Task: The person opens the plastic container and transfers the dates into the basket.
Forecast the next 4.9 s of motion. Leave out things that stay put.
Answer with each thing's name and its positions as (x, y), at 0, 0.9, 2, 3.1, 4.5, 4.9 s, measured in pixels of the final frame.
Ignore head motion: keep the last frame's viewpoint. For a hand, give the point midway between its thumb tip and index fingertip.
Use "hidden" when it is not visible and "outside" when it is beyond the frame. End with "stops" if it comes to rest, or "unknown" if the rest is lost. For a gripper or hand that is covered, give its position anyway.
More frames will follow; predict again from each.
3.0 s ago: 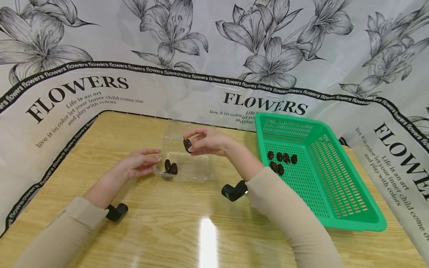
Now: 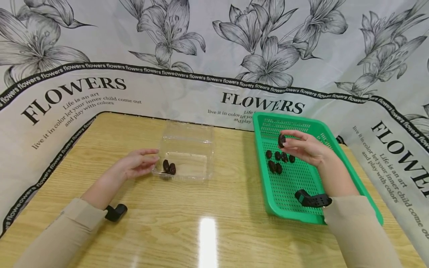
dark brown date: (282, 141) (288, 153) (285, 167) stops
right hand: (289, 138) (294, 150) (288, 165) (291, 149) (203, 147) (186, 160)

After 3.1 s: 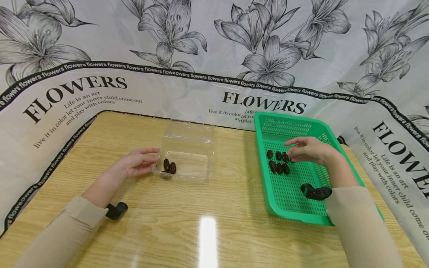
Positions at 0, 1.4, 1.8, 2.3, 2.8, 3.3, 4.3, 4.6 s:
dark brown date: (173, 168) (173, 168) (173, 168) (173, 168) (172, 167) (173, 166) (189, 145) (210, 134)
right hand: (292, 149) (204, 147) (187, 159) (178, 165) (176, 167) (177, 165) (195, 142) (216, 132)

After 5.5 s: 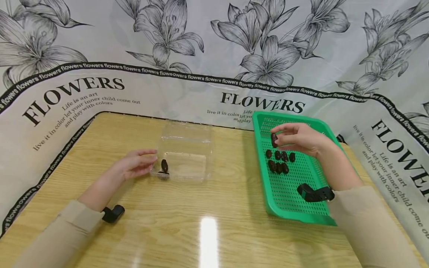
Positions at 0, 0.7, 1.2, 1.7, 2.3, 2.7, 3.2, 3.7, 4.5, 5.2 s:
dark brown date: (274, 140) (291, 163) (293, 168) stops
dark brown date: (164, 165) (164, 165) (164, 165) (164, 165) (164, 165) (164, 165) (164, 165) (162, 164) (177, 138) (236, 127)
right hand: (279, 137) (296, 161) (296, 166) (293, 157) (234, 131) (192, 151) (172, 163) (168, 163) (183, 136) (243, 123)

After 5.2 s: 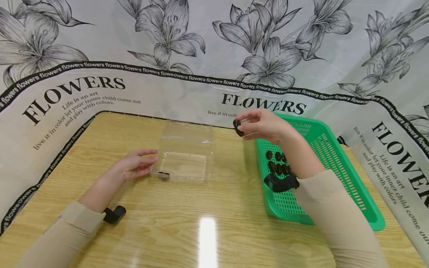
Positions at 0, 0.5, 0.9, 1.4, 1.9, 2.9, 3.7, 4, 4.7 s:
dark brown date: (238, 128) (274, 134) (289, 146) (298, 164) (300, 170) (298, 172) stops
right hand: (245, 124) (278, 130) (294, 142) (303, 162) (303, 168) (303, 164) (269, 134) (231, 138) (175, 168)

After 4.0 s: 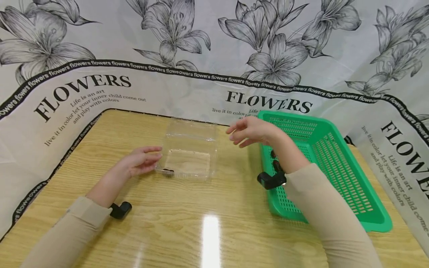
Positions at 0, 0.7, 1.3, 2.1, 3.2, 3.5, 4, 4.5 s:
dark brown date: (168, 172) (168, 172) (169, 171) (168, 171) (175, 158) (183, 145) (207, 132) (242, 132)
right hand: (236, 136) (180, 165) (172, 169) (171, 169) (180, 157) (188, 144) (214, 129) (248, 127)

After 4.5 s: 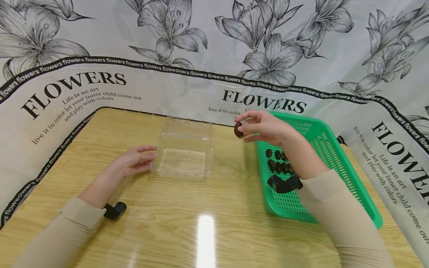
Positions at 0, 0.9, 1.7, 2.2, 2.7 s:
dark brown date: (239, 130) (273, 152) (276, 176) stops
right hand: (244, 126) (276, 148) (278, 174) stops

